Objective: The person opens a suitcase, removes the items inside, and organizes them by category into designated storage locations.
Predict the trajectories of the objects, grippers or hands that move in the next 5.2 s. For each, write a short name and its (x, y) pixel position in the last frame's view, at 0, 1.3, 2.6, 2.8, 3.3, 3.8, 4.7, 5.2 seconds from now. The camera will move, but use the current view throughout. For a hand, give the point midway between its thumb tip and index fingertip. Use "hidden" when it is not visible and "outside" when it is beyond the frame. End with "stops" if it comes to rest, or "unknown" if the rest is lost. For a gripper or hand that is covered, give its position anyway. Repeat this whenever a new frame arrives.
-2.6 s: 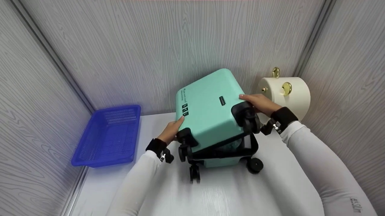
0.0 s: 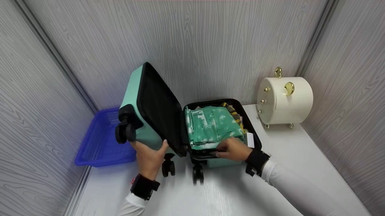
mint green hard-shell suitcase: (189, 126) (184, 133) (186, 138) stops
left hand: (147, 130) (137, 149) (144, 162) (145, 161) (144, 162) (142, 162) (92, 153) (58, 172)

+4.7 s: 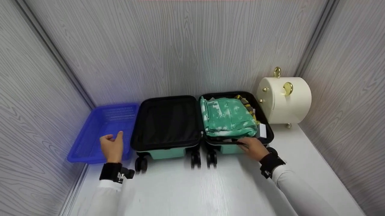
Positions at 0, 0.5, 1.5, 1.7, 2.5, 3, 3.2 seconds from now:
blue plastic basket: (107, 132) (107, 132) (106, 133) (105, 133) (96, 125) (109, 104) (127, 102)
left hand: (116, 132) (85, 148) (102, 150) (104, 149) (95, 142) (102, 129) (112, 127)

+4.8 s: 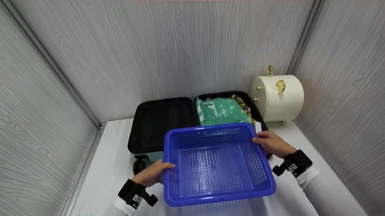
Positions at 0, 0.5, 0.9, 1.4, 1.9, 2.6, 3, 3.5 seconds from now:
blue plastic basket: (217, 164) (218, 176) (218, 180) (218, 183) stops
left hand: (176, 160) (177, 169) (177, 173) (177, 176) (173, 164) (184, 124) (195, 115) (200, 119)
right hand: (248, 138) (248, 152) (247, 157) (246, 160) (246, 158) (249, 130) (246, 112) (243, 116)

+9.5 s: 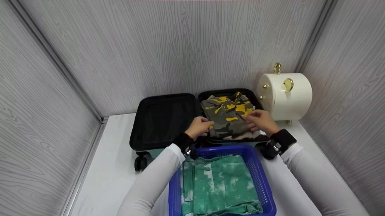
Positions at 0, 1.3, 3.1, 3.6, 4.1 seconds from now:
left hand: (209, 120) (219, 119) unknown

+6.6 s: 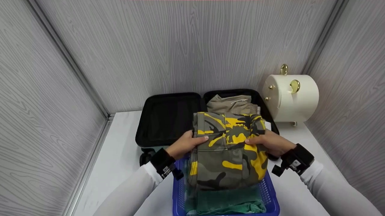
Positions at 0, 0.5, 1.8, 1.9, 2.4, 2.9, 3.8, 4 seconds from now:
yellow and gray camouflage garment: (229, 150) (226, 173) (225, 176) stops
left hand: (205, 135) (199, 164) (192, 158) (195, 159) (206, 175) (207, 173) (222, 120) unknown
right hand: (241, 137) (235, 157) (236, 146) (233, 154) (231, 175) (231, 176) (246, 111) unknown

